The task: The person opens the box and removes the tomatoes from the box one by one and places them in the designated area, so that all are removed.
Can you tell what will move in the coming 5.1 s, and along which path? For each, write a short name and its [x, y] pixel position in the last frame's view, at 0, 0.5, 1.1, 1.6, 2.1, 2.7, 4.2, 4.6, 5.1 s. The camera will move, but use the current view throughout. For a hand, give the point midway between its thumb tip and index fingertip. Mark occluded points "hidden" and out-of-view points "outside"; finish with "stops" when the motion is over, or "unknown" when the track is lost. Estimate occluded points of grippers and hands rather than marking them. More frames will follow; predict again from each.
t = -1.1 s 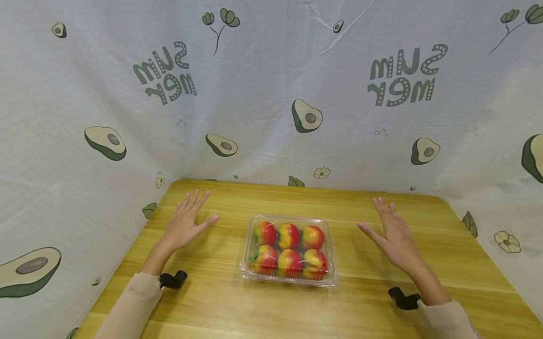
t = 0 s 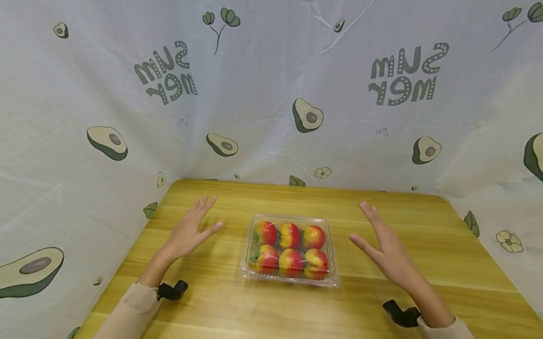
left hand: [227, 211] [226, 217] [236, 233] [241, 243] [246, 253] [249, 260] [253, 268] stops
right hand: [367, 220] [358, 232] [335, 244] [314, 255] [298, 259] [286, 261] [272, 265] [270, 266] [269, 268]

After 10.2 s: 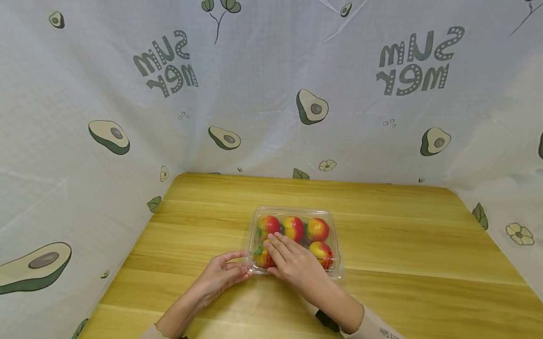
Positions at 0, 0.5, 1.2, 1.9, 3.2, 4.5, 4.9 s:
clear plastic clamshell box: [294, 242] [294, 242] [294, 241] [295, 240] [293, 237] [294, 232] [293, 230]
right hand: [275, 257] [278, 254] [285, 248] [298, 235] [343, 207] [354, 182] [350, 174]

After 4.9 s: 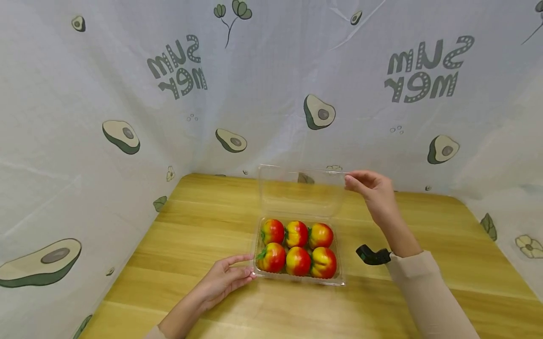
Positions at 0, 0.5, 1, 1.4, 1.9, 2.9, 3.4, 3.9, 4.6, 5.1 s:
right hand: [357, 179] [353, 170] [352, 164] [351, 163] [350, 164] [348, 171] [346, 175] [345, 180] [343, 185] [343, 190]

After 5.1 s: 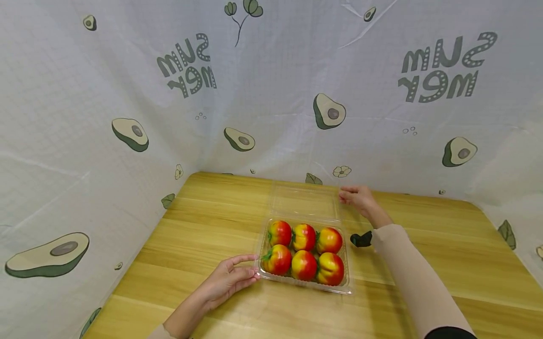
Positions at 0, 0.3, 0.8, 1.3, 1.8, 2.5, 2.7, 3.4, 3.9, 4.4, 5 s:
left hand: [265, 268] [265, 268] [265, 268] [264, 264] [258, 245] [262, 230] [264, 228] [271, 228] [274, 230] stops
right hand: [352, 192] [351, 193] [351, 193] [357, 193] [367, 191] [373, 194] [374, 196] [370, 214] [364, 226] [355, 240] [350, 250]

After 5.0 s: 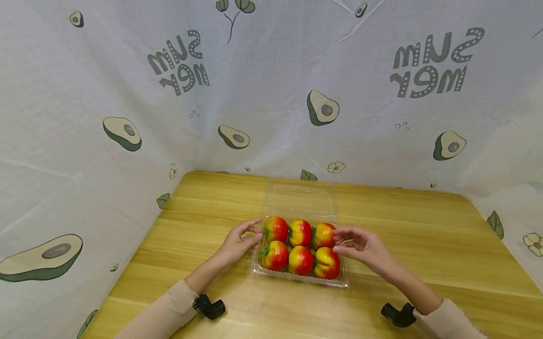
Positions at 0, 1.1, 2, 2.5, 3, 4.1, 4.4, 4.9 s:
right hand: [345, 244] [338, 257] [335, 264] [334, 265] [335, 264] [336, 263] [337, 261] [340, 258]

